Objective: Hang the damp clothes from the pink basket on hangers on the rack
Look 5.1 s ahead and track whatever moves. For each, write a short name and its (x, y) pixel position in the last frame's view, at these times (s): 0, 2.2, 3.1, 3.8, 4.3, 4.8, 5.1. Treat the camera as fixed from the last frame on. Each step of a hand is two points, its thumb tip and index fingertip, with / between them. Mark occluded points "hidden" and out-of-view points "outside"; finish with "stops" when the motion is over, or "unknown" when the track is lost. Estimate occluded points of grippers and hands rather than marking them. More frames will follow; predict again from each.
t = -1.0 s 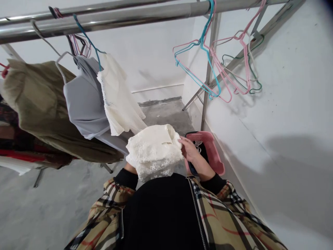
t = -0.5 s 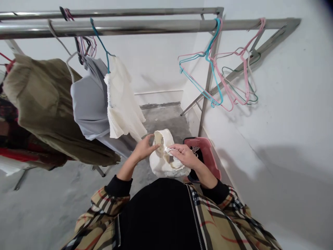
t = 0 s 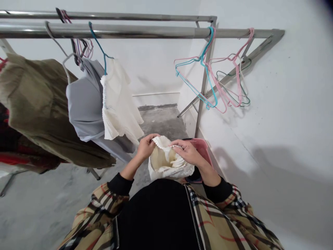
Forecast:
white lace top: (168, 161) (144, 165) (149, 151) (153, 151) (165, 157) (158, 167) (160, 168)
turquoise hanger: (198, 78) (194, 79) (181, 146) (170, 144) (171, 149) (166, 153) (161, 155)
left hand: (157, 142)/(161, 138) (144, 139)/(144, 142) (148, 131)/(149, 132) (148, 131)/(149, 130) (160, 145)/(162, 141) (161, 150)/(160, 148) (154, 154)/(152, 153)
right hand: (172, 148)/(168, 145) (215, 100)/(207, 99) (218, 163)/(210, 159) (201, 160)/(194, 158) (202, 152)/(199, 151) (182, 156)/(182, 150) unknown

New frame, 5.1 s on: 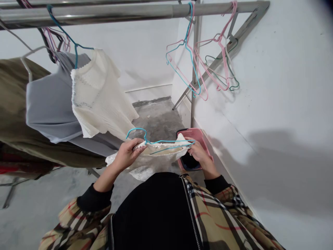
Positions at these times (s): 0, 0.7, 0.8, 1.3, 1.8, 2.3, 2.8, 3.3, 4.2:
white lace top: (153, 158) (154, 156) (153, 156) (154, 156) (180, 148) (179, 146) (170, 126) (150, 105) (130, 104)
turquoise hanger: (153, 146) (152, 146) (152, 145) (151, 144) (173, 131) (181, 129) (160, 92) (128, 61) (125, 61)
left hand: (145, 146)/(145, 146) (143, 148)/(142, 147) (143, 147)/(142, 146) (145, 141)/(144, 143) (131, 139)/(133, 135) (129, 132)/(131, 133) (143, 142)/(141, 136) (145, 148)/(145, 143) (175, 160)/(174, 160)

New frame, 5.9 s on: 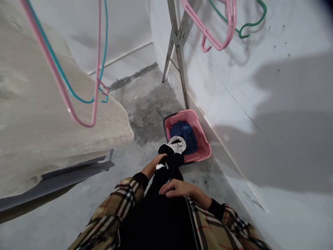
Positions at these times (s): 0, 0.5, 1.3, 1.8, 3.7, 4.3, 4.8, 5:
black top with lace collar: (171, 154) (161, 154) (120, 198) (81, 223) outside outside outside outside
turquoise hanger: (78, 62) (78, 62) (78, 62) (78, 62) (78, 62) (78, 62) (78, 62) outside
right hand: (166, 197)/(159, 199) (181, 149)/(176, 151) (101, 201)/(109, 184) (74, 200)/(60, 185) (68, 70)/(84, 49) (156, 4)/(152, 32) outside (116, 27)/outside

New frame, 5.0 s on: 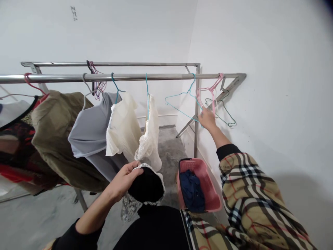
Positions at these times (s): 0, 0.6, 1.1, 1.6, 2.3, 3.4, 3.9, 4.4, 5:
black top with lace collar: (143, 187) (143, 182) (145, 177) (149, 177) (164, 186) (146, 183) (152, 179) (157, 179) (157, 179)
turquoise hanger: (186, 104) (192, 101) (197, 142) (194, 155) (190, 174) (169, 166) (153, 163) (154, 164) (157, 165)
left hand: (146, 170)/(143, 173) (141, 162)/(139, 164) (140, 157)/(138, 159) (148, 156)/(148, 158) (162, 180)/(164, 171) (139, 170)/(143, 163) (124, 170)/(126, 165) (122, 173)/(128, 166) (129, 170)/(133, 168)
right hand: (199, 115)/(200, 108) (201, 110)/(198, 111) (205, 162)/(205, 159) unknown

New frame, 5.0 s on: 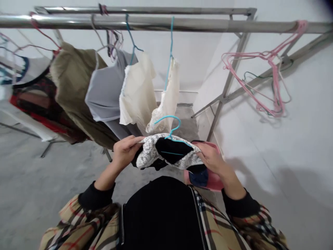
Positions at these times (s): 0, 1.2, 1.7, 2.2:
black top with lace collar: (168, 153) hidden (187, 95) (182, 92)
turquoise hanger: (171, 142) hidden (201, 58) hidden
blue garment: (199, 177) (199, 177) (199, 177) (201, 159)
left hand: (143, 141)/(146, 140) (156, 151)/(159, 146) (164, 157)/(167, 154) (185, 165)/(186, 164)

